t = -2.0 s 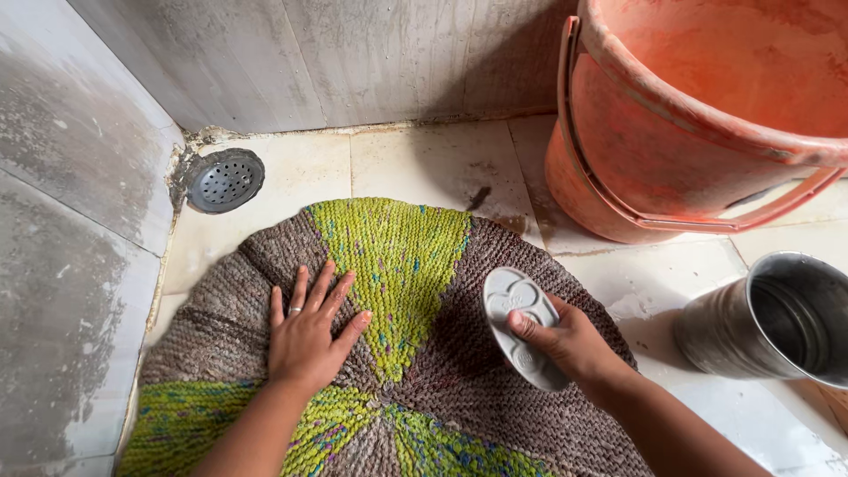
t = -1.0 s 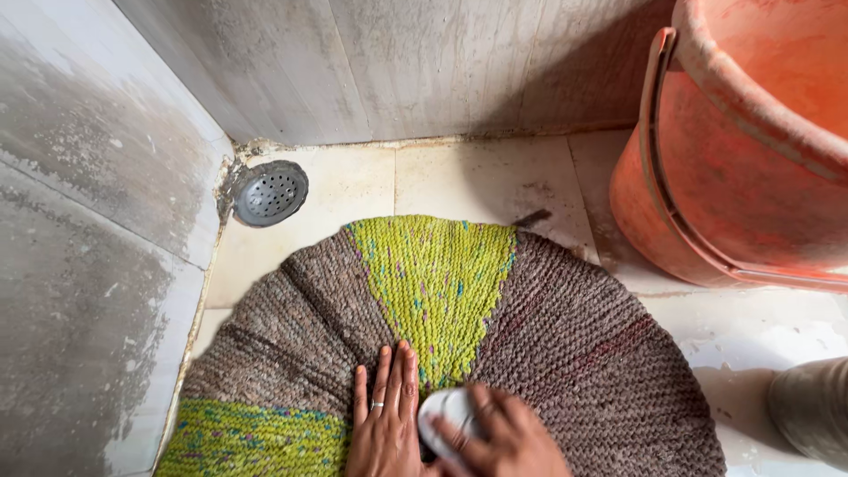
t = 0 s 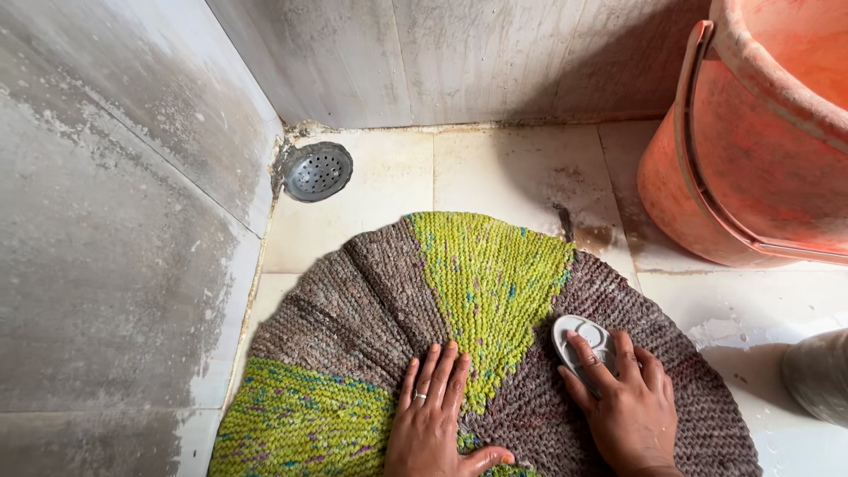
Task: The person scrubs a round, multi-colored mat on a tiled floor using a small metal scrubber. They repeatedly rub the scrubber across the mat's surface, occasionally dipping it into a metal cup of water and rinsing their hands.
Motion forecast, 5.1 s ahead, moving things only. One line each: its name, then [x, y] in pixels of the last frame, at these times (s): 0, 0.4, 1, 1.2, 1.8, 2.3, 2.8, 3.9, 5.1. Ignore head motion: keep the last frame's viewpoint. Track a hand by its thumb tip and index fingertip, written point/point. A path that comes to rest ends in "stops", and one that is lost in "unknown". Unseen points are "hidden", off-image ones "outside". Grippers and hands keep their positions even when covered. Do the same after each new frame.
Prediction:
grey oval scrub brush: [590, 352] [485, 387] [460, 384] [528, 302] [484, 328] [427, 379] [496, 279] [642, 295] [464, 343]
left hand: [512, 454]/[456, 350] [482, 420]/[429, 336] [491, 407]/[439, 332] [501, 421]/[425, 328] [452, 367]/[427, 336] [415, 382]/[382, 343] [417, 371]/[402, 336] [450, 368]/[433, 335] [410, 381]/[385, 342]
right hand: [567, 375]/[573, 334] [479, 419]/[473, 376] [463, 409]/[447, 373] [535, 335]/[506, 302] [482, 350]/[467, 329] [423, 405]/[407, 383] [480, 305]/[484, 277] [619, 324]/[621, 291] [447, 384]/[449, 337]

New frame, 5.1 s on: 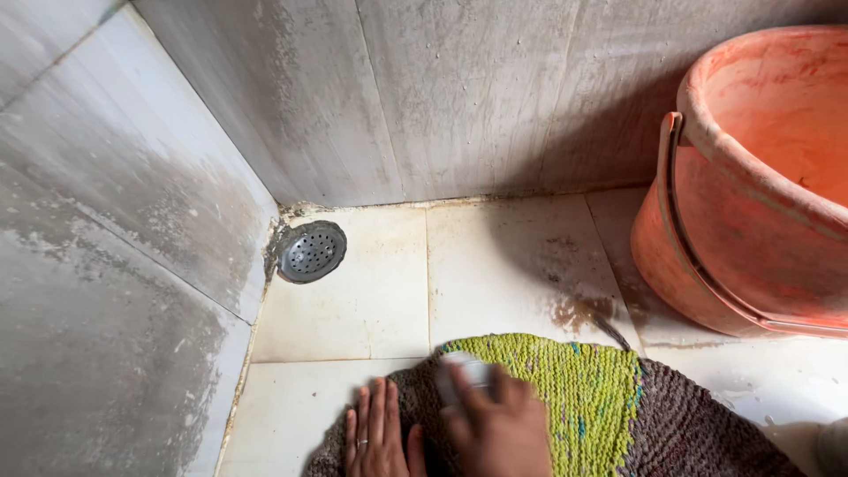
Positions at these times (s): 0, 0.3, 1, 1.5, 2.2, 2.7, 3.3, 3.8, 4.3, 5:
round green and brown knitted mat: [556, 417] [556, 417] [556, 417] [556, 417] [556, 417] [556, 417] [556, 417] [556, 417] [506, 437] [472, 374]
grey oval scrub brush: [465, 378] [441, 347] [382, 386] [638, 328] [512, 335] [641, 321] [613, 346] [592, 465] [523, 326] [604, 357]
left hand: [413, 420]/[386, 380] [404, 397]/[375, 360] [377, 397]/[344, 363] [380, 390]/[345, 359] [488, 387]/[439, 341] [488, 398]/[431, 348] [463, 386]/[436, 343] [460, 384]/[432, 342] [498, 409]/[481, 354] [396, 328]/[372, 286]
right hand: [450, 422]/[450, 372] [430, 378]/[419, 347] [371, 423]/[359, 383] [630, 352]/[643, 318] [492, 365]/[491, 324] [620, 341]/[625, 309] [600, 371]/[598, 327] outside/[586, 448] [512, 356]/[511, 317] [588, 390]/[591, 347]

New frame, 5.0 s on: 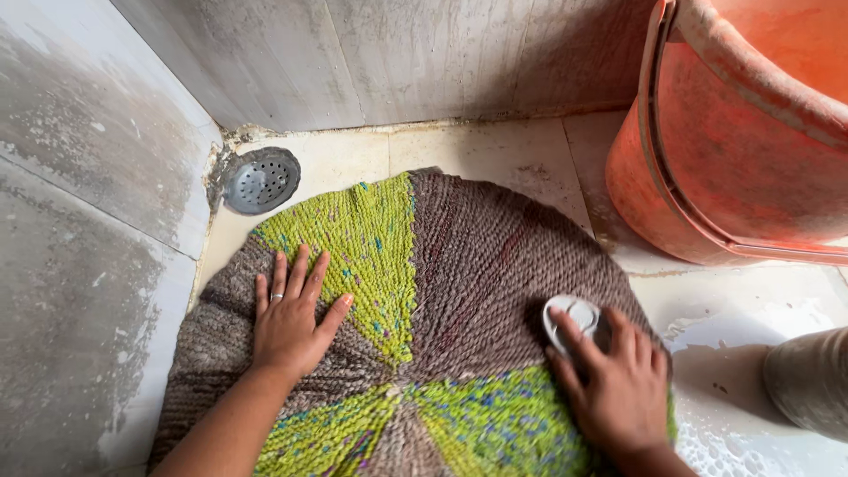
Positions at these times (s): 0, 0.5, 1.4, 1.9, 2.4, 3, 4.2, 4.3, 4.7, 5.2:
round green and brown knitted mat: [404, 351] [439, 344] [428, 426] [442, 389] stops
grey oval scrub brush: [574, 327] [566, 272] [560, 384] [487, 339] [415, 415] [386, 365] [432, 382] [473, 379] [526, 303] [659, 311]
left hand: [346, 299]/[321, 254] [373, 355]/[327, 310] [403, 369]/[364, 319] [411, 357]/[383, 307] [362, 354]/[377, 319] [363, 355]/[334, 311] [386, 359]/[377, 313] [381, 358]/[375, 313] stops
right hand: [555, 363]/[559, 316] [536, 291]/[551, 251] [532, 410]/[544, 364] [483, 370]/[458, 341] [424, 455]/[387, 424] [389, 405]/[371, 379] [429, 421]/[408, 374] [469, 416]/[449, 368] [503, 325]/[521, 301] [627, 329]/[637, 290]

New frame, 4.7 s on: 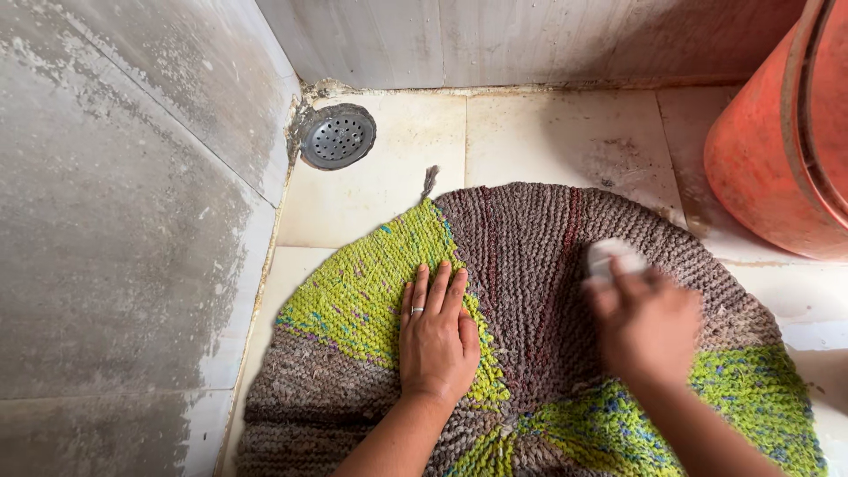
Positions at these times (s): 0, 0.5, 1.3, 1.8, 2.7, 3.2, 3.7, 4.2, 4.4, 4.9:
round green and brown knitted mat: [517, 351] [517, 351] [517, 351] [517, 351] [519, 335] [491, 306] [521, 319] [530, 318] [535, 315] [554, 327]
grey oval scrub brush: [617, 268] [772, 287] [795, 292] [837, 317] [831, 439] [789, 469] outside outside outside outside
left hand: [463, 311]/[459, 267] [463, 308]/[458, 268] [466, 306]/[463, 272] [478, 312]/[477, 278] [605, 419]/[604, 347] [567, 308]/[536, 230] [604, 372]/[553, 305] [553, 336]/[557, 282] [522, 239]/[480, 204] [524, 369]/[505, 311]
right hand: [590, 287]/[610, 265] [728, 303]/[743, 263] [707, 308]/[728, 275] [695, 329]/[712, 295] [674, 426]/[695, 366] [636, 448]/[664, 397] [725, 424]/[731, 368] outside/[765, 431] [722, 444]/[768, 404] [595, 451]/[594, 417]

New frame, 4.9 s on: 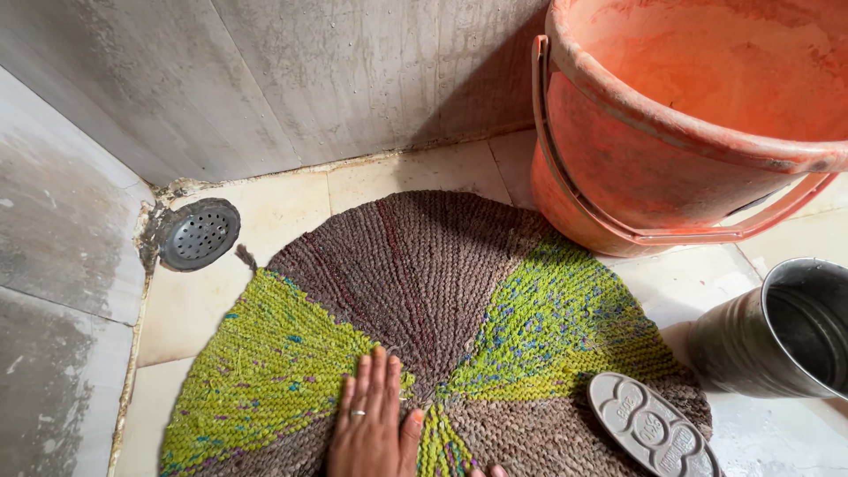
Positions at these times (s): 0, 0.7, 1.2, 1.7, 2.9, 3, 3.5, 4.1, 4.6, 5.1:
grey oval scrub brush: [652, 428] [652, 428] [652, 428] [594, 353] outside outside outside outside stops
left hand: [414, 411]/[386, 359] [411, 407]/[384, 354] outside/[488, 422] [467, 335]/[427, 298] [447, 465]/outside [566, 457]/outside outside/[788, 413] outside/[733, 367] [640, 440]/[564, 356] outside/[535, 381]
right hand: [504, 471]/[493, 437] outside/[469, 451] [504, 463]/[501, 410] [551, 358]/[577, 311] outside outside [831, 410]/outside outside outside outside

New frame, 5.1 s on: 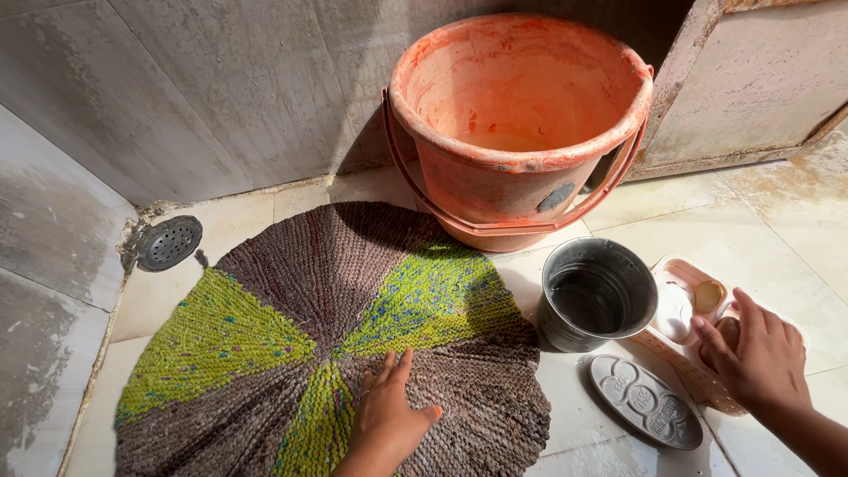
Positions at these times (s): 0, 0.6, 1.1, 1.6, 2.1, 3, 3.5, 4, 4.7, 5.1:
steel cup: [595, 294] [595, 294] [595, 294] [595, 294] [543, 405] [346, 347] [428, 305] [595, 260] [588, 270] [588, 270]
small tan soap piece: [708, 297] [697, 293] [673, 295] [646, 299] [615, 302] hidden hidden hidden hidden [432, 332]
left hand: [437, 413]/[403, 348] [447, 460]/[419, 368] [447, 457]/[421, 367] [554, 352]/[572, 304] [544, 352]/[543, 355] [259, 281]/[292, 283] [405, 290]/[403, 271] [607, 299]/[627, 288] outside/[323, 434] outside/[323, 432]
right hand: [693, 328]/[741, 294] [704, 299]/[702, 268] [698, 291]/[687, 279] [682, 307]/[670, 294] [585, 297]/[573, 276] [341, 327]/[317, 326] [502, 301]/[493, 290] [569, 358]/[561, 352] [397, 388]/[391, 366] [448, 330]/[450, 300]

